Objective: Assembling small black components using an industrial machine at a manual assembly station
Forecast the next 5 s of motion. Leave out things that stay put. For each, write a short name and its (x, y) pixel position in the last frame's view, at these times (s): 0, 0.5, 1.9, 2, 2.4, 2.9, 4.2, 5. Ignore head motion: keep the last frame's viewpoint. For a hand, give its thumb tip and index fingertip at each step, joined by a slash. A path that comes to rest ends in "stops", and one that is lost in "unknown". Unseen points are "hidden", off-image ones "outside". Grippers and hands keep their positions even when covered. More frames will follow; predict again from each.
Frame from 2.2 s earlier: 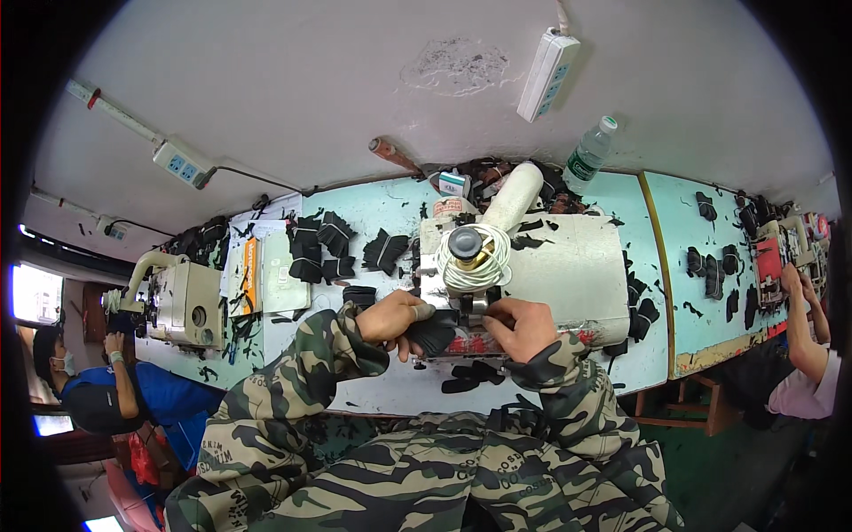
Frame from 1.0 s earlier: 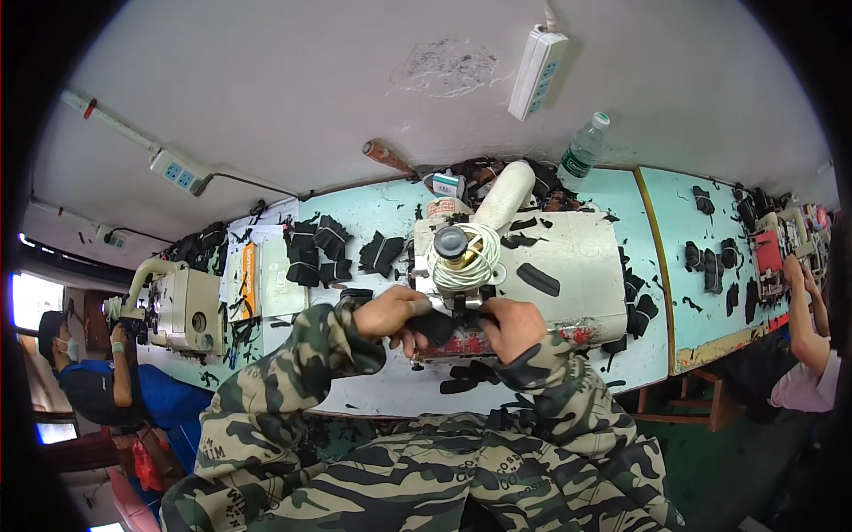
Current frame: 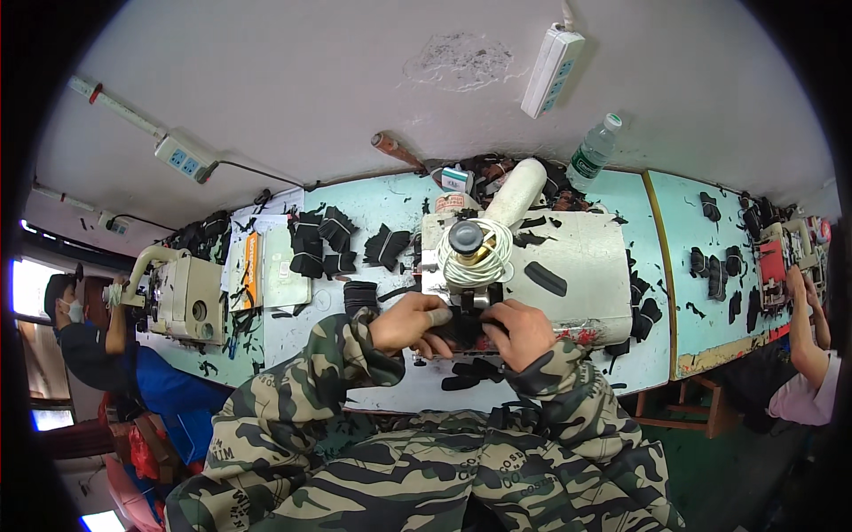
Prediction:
bunch of black fabric pieces: (459, 330) (450, 326) (481, 328) (486, 323) (548, 277) (550, 297) stops
bunch of black fabric pieces: (471, 374) (471, 374) (471, 374) (471, 374) (486, 373) (481, 377) (425, 383) (280, 364)
left hand: (440, 307)/(445, 319) (423, 309)/(431, 318) (448, 314)/(450, 316) (457, 316)/(456, 318) (464, 389)/(464, 379) (460, 394)/(465, 385) (430, 395)/(435, 390) (289, 371)/(293, 373)
right hand: (492, 330)/(490, 317) (492, 330)/(492, 317) (504, 335)/(502, 319) (500, 331)/(498, 312) (557, 306)/(563, 290) (495, 391)/(501, 379) (466, 423)/(473, 421) (318, 346)/(317, 336)

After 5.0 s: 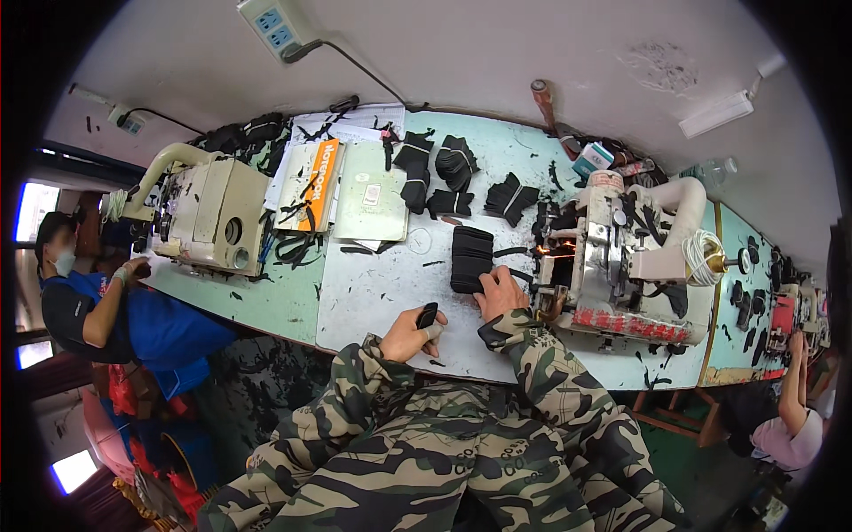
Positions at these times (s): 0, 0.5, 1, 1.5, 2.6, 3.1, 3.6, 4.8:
bunch of black fabric pieces: (674, 297) (674, 297) (674, 297) (674, 297) (674, 297) (674, 297) (674, 297) (704, 277)
bunch of black fabric pieces: (426, 317) (427, 273) (426, 298) (452, 305) (462, 340) (447, 339) (476, 334) (676, 344)
left hand: (444, 328)/(444, 330) (440, 280)/(440, 286) (431, 272)/(439, 299) (465, 303)/(469, 302) (474, 320)/(482, 324) (452, 311)/(466, 322) (464, 343)/(447, 297) (658, 356)/(651, 339)
right hand: (479, 297)/(484, 283) (459, 289)/(465, 267) (463, 300)/(463, 289) (483, 348)/(494, 327) (474, 373)/(477, 365) (454, 344)/(472, 329) (476, 350)/(485, 335) (741, 302)/(752, 291)

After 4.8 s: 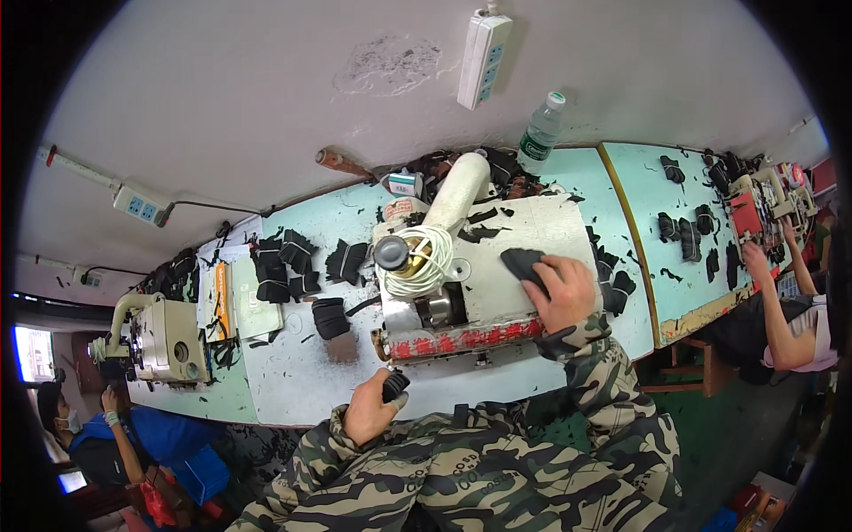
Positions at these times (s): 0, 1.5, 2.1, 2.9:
bunch of black fabric pieces: (394, 387) hidden (386, 353) (398, 341)
left hand: (405, 398)/(394, 382) (426, 484)/(442, 464) (380, 333)/(385, 348) (381, 322)/(388, 337)
right hand: (529, 291)/(538, 269) (478, 303)/(484, 302) (438, 353)/(442, 345) (441, 336)/(437, 323)

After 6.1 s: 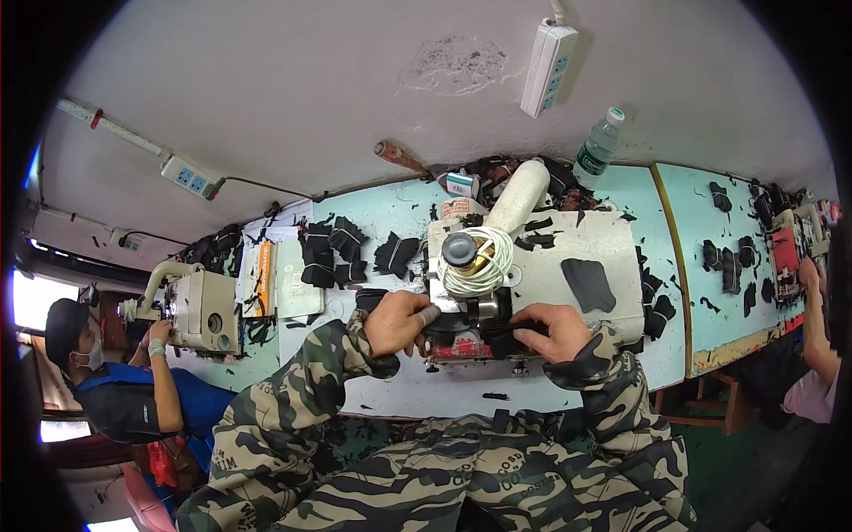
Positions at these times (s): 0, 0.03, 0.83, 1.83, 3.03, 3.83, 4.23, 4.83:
bunch of black fabric pieces: (469, 331) (469, 331) (499, 331) (505, 358) (434, 340) (466, 379) (441, 338) (437, 332)
black oblong fabric piece: hidden hidden hidden hidden (450, 324) (556, 286) stops
left hand: (434, 311)/(433, 323) (437, 310)/(435, 322) (463, 320)/(463, 324) (491, 374)/(495, 341) (438, 317)/(441, 337) (463, 355)/(471, 372) (440, 318)/(447, 333) (428, 315)/(435, 328)
right hand: (519, 336)/(516, 322) (518, 337)/(515, 323) (523, 329)/(520, 312) (486, 385)/(538, 328) (488, 324)/(493, 318) (483, 367)/(483, 365) (494, 334)/(499, 326) (506, 339)/(505, 330)

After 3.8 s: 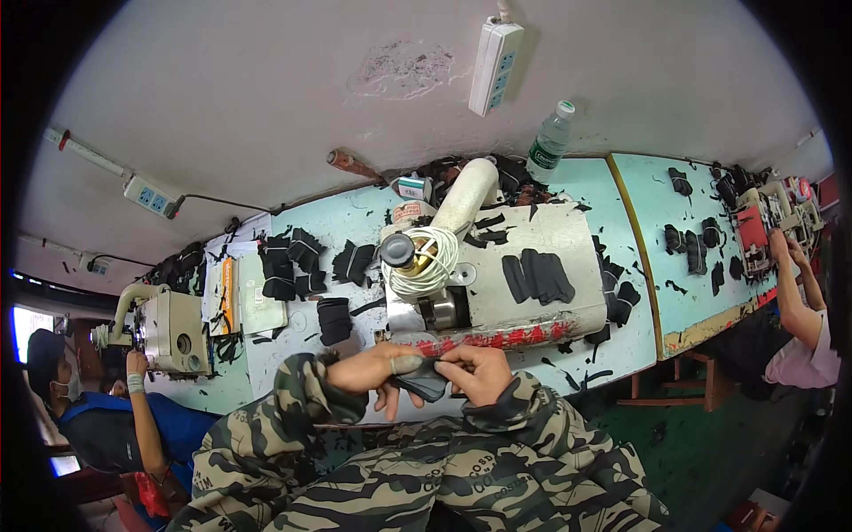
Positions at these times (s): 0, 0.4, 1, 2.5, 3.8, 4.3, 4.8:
bunch of black fabric pieces: (422, 380) (404, 338) (399, 334) (411, 338) (436, 334) (460, 331) (523, 269)
left hand: (416, 356)/(427, 373) (393, 320)/(402, 334) (381, 318)/(389, 330) (391, 324)/(401, 329) (397, 327)/(405, 333) (390, 322)/(401, 325) (416, 333)/(423, 336)
right hand: (439, 367)/(439, 366) (447, 333)/(452, 325) (460, 338)/(459, 329) (451, 335)/(448, 319) (453, 343)/(451, 327) (465, 339)/(462, 321) (518, 306)/(534, 273)

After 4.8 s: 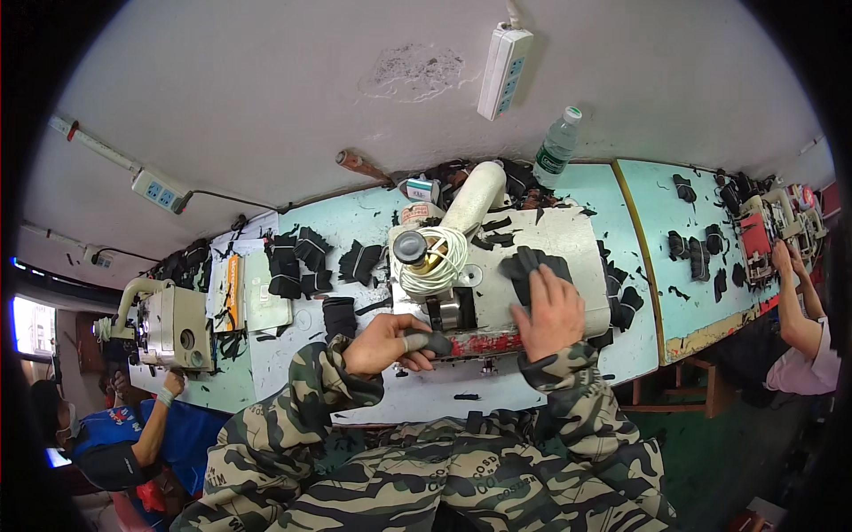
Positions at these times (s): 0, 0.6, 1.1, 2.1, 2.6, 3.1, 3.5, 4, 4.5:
small stack of black fabric pieces: hidden hidden hidden hidden hidden (308, 337) (290, 331) (269, 337) (262, 348)
left hand: (422, 332)/(428, 335) (389, 330)/(395, 339) (422, 337)/(422, 347) (300, 337)/(294, 313) (321, 337)/(318, 298) (295, 355)/(286, 323) (280, 342)/(275, 324) (256, 325)/(266, 324) (255, 326)/(269, 343)
right hand: (522, 306)/(537, 273) (455, 351)/(459, 338) (510, 313)/(514, 298) (443, 331)/(453, 329) (499, 309)/(510, 307) (317, 396)/(318, 375) (295, 337)/(295, 322) (266, 343)/(270, 336) (271, 335)/(269, 326)

